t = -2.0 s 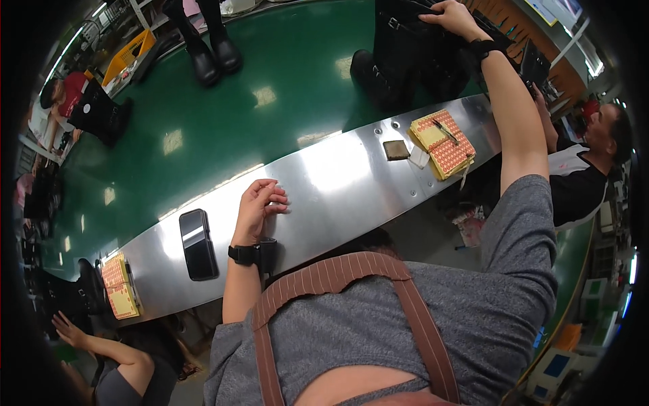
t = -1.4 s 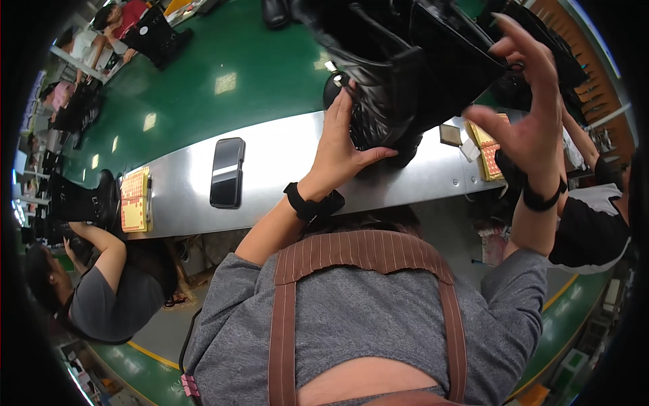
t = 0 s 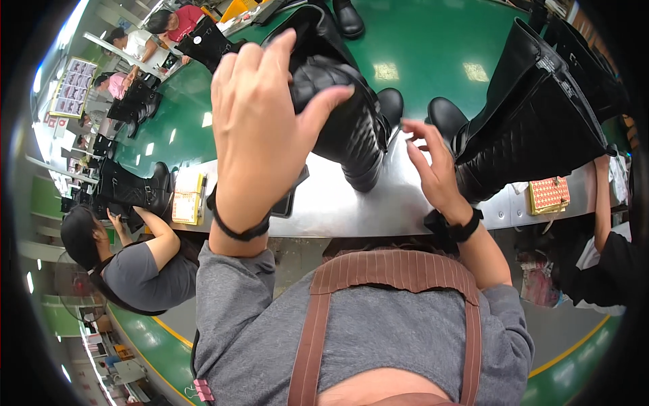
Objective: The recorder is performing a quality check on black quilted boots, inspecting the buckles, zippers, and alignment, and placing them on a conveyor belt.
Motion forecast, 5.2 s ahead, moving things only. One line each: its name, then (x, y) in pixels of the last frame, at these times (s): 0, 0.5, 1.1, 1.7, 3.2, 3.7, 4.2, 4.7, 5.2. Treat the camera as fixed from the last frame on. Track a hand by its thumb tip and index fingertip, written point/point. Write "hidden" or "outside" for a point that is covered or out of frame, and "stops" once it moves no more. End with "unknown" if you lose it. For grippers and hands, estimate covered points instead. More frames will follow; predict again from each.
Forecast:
black quilted boot (left foot): (343, 112) (337, 120) (320, 127) (317, 115) (321, 127) (321, 127) (321, 127) (321, 127) (325, 115)
black quilted boot (right foot): (522, 127) (522, 127) (522, 127) (522, 127) (526, 147) (527, 133) (534, 128) (502, 133) (505, 133)
left hand: (335, 85)/(285, 43) (321, 160)/(323, 127) (372, 204)/(350, 168) (369, 193)/(341, 163) (389, 194)/(381, 199) (456, 163)/(451, 174) (511, 110)/(518, 136) (186, 149)/(187, 128) (254, 70)/(250, 34)
right hand: (409, 150)/(408, 124) (375, 130)/(375, 99) (386, 173)/(389, 175) (377, 130)/(377, 154) (476, 200)/(498, 176) (468, 186)/(478, 168) (458, 189)/(466, 173) (463, 189)/(469, 174) (467, 191)/(473, 176)

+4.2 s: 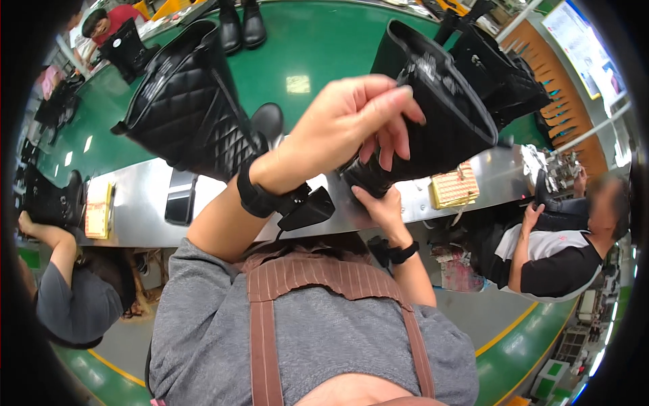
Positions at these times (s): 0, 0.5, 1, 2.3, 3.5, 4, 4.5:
black quilted boot (left foot): (201, 117) (201, 117) (198, 114) (206, 127) (232, 121) (169, 162) (360, 64)
black quilted boot (right foot): (431, 122) (415, 133) (421, 138) (439, 143) (407, 126) (274, 142) (418, 143)
left hand: (403, 103)/(412, 129) (91, 141)/(96, 122) (162, 66)/(168, 29) (130, 131)/(152, 103) (266, 149)/(286, 130) (297, 152)/(296, 136) (269, 141)/(264, 109)
right hand: (358, 189)/(367, 174) (364, 189)/(370, 175) (369, 191)/(375, 177) (485, 154)/(479, 142) (373, 145)/(353, 129) (328, 152)/(350, 115) (411, 146)/(381, 140)

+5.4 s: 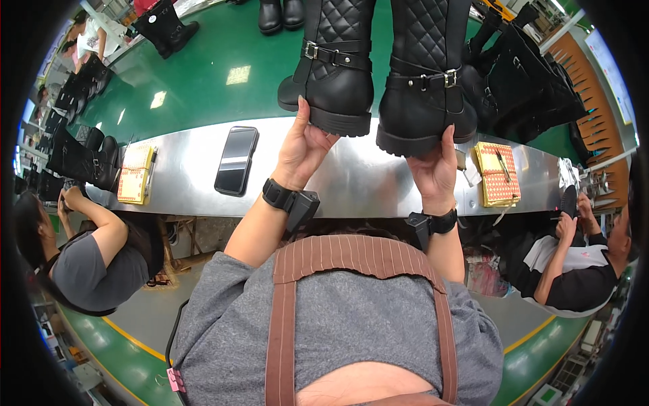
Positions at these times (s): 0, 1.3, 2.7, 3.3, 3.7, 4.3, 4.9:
black quilted boot (left foot): (335, 61) (338, 52) (331, 62) (270, 98) (384, 115) stops
black quilted boot (right foot): (426, 71) (426, 62) (409, 72) (344, 94) (310, 111) (320, 125) (317, 129)
left hand: (297, 98)/(325, 92) (302, 102)/(321, 94) (303, 124)/(329, 118) (305, 153)/(304, 114) (325, 111)/(306, 91) (332, 118)/(315, 103) (327, 123)/(307, 107)
right hand: (453, 127)/(429, 113) (448, 122)/(425, 111) (431, 136)/(407, 122) (400, 151)/(374, 144) (379, 161)/(364, 157) (379, 169)/(385, 162) (385, 187)/(390, 182)

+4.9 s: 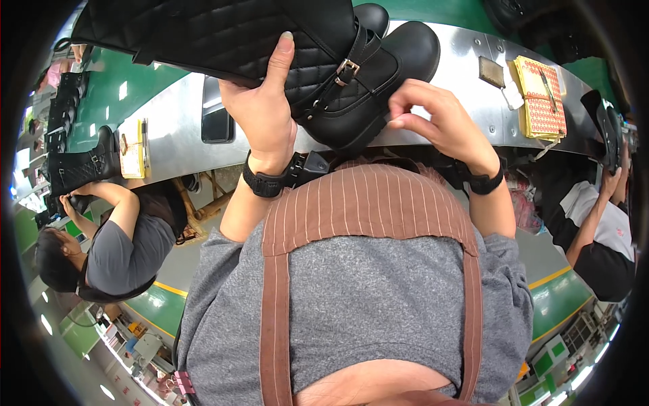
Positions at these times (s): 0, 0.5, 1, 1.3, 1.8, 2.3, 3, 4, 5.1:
black quilted boot (left foot): (370, 18) (372, 19) (374, 21) (367, 10) hidden hidden hidden hidden (369, 1)
black quilted boot (right foot): (279, 51) (283, 52) (287, 56) (280, 50) (294, 42) (295, 45) (299, 45) hidden (285, 25)
left hand: (290, 41)/(260, 28) (288, 42)/(255, 29) (294, 45)/(256, 33) (279, 39)/(244, 33) (296, 37)/(258, 28) (300, 38)/(259, 29) (305, 39)/(260, 28) unknown
right hand: (395, 112)/(402, 105) (379, 97)/(385, 86) (383, 102)/(388, 92) (428, 84)/(435, 82) (382, 71)/(389, 62) (384, 73)/(392, 67) (388, 75)/(389, 65) (385, 75)/(386, 69) (549, 89)/(555, 81)

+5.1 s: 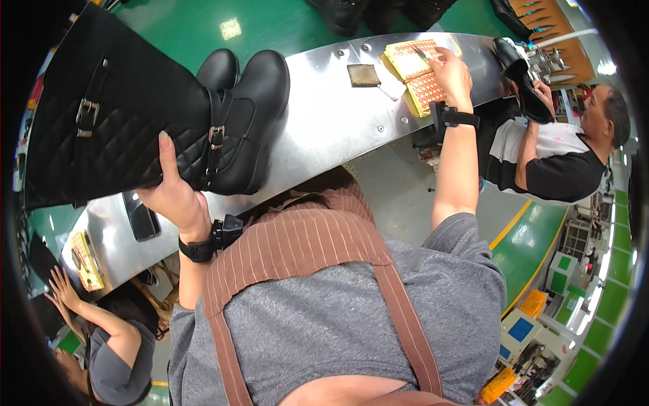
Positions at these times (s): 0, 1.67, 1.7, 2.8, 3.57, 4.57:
black quilted boot (right foot): (157, 127) (174, 149) (173, 150) (175, 150) hidden (167, 143)
small thread snips: (425, 57) (274, 132) (274, 132) (268, 135) (273, 135) (371, 68)
right hand: (427, 58)/(432, 47) (276, 137)/(288, 129) (276, 137)/(287, 129) (272, 137)/(282, 128) (275, 139)/(285, 130) (362, 83)/(373, 69)

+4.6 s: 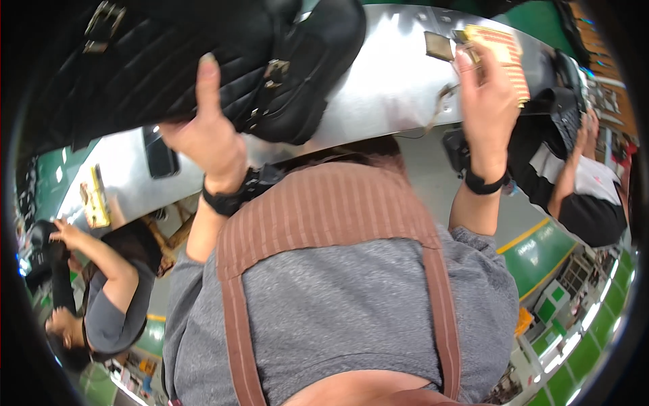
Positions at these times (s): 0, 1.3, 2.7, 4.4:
black quilted boot (right foot): (208, 66) (213, 68) (232, 80) (218, 76)
small thread snips: (469, 49) (504, 57) stops
small white cleaning pad: hidden hidden (335, 78) (460, 69)
right hand: (453, 59)/(466, 50) (464, 82)/(480, 75) (324, 64)/(351, 80) (467, 57)/(480, 49)

